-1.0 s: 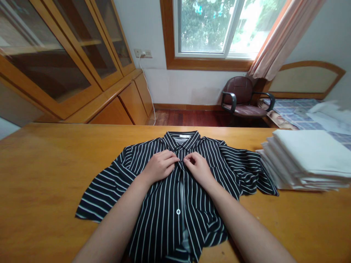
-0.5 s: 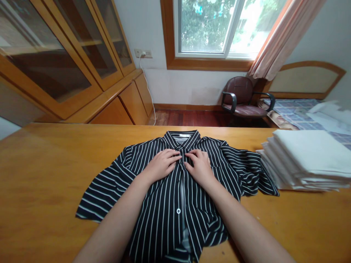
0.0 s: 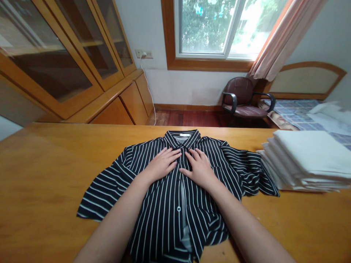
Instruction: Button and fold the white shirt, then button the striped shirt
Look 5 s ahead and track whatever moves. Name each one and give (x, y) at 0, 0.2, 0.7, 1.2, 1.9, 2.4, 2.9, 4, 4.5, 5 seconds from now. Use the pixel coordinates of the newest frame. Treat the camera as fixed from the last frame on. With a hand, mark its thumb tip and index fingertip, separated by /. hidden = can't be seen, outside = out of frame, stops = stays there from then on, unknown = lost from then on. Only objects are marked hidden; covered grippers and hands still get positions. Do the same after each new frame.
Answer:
black shirt with white stripes: (177, 186) (177, 186) (177, 186) (177, 187) (177, 187) (177, 187) (178, 187) (177, 181) (179, 177) (177, 174)
left hand: (176, 163)/(183, 154) (176, 164)/(184, 156) (179, 168)/(185, 166) (177, 166)/(183, 165) (177, 165)/(184, 161) (176, 163)/(182, 157) (177, 164)/(183, 156) (175, 154)/(181, 148) (179, 171)/(181, 165) unknown

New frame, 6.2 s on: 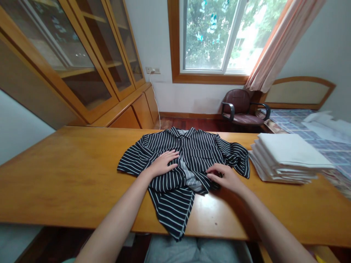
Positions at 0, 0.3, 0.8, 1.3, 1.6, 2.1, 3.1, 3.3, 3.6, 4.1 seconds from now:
black shirt with white stripes: (182, 166) (182, 166) (182, 167) (182, 173) (182, 173) (182, 175) (182, 173) stops
right hand: (208, 176)/(207, 176) (198, 196)/(195, 192) (199, 191)/(195, 192) (204, 213)/(200, 219) (199, 198)/(193, 200) (193, 176)/(188, 167) (185, 158)/(185, 158) stops

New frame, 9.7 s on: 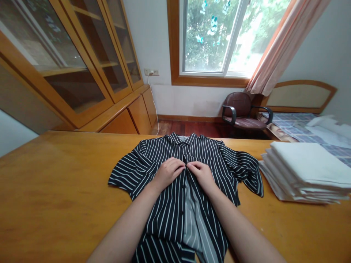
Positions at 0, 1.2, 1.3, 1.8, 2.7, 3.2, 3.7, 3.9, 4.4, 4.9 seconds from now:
left hand: (184, 168)/(185, 168) (184, 165)/(184, 165) (184, 166)/(184, 165) (185, 167)/(183, 164) stops

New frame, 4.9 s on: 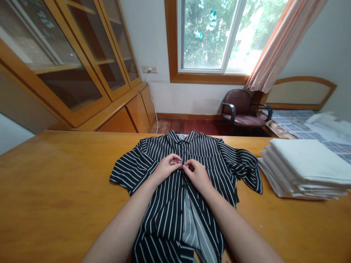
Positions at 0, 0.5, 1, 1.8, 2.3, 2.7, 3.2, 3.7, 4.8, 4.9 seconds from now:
black shirt with white stripes: (183, 186) (183, 186) (183, 186) (183, 186) (183, 186) (182, 186) (182, 188) (182, 187) (177, 181) (178, 181)
left hand: (182, 165)/(181, 161) (182, 165)/(180, 161) (182, 165)/(181, 161) (183, 166)/(182, 161) (180, 162)/(181, 161) (178, 164)/(181, 163) (176, 164)/(181, 161) (174, 195)/(174, 183) (171, 181)/(175, 178) (173, 178)/(177, 176)
right hand: (184, 167)/(184, 167) (185, 166)/(184, 168) (186, 165)/(185, 168) (187, 164)/(184, 166) (189, 166)/(187, 163) (186, 171)/(185, 170) (213, 184)/(209, 176) (211, 180)/(208, 169) (192, 198)/(195, 200) (193, 197)/(197, 198)

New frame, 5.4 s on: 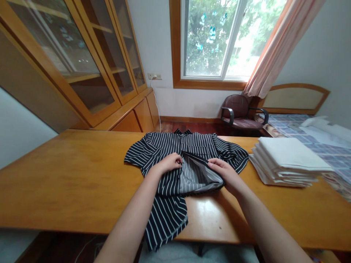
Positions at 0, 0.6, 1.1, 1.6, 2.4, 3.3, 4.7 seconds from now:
left hand: (181, 166)/(182, 164) (181, 166)/(181, 165) (177, 166)/(180, 165) (174, 163)/(178, 164) (179, 165)/(181, 166) (181, 163)/(181, 165) (182, 163)/(184, 161)
right hand: (209, 164)/(207, 162) (211, 166)/(205, 160) (184, 169)/(187, 169) (182, 170)/(184, 168) (187, 165)/(185, 166) (186, 162)/(184, 163) (187, 161)/(184, 165)

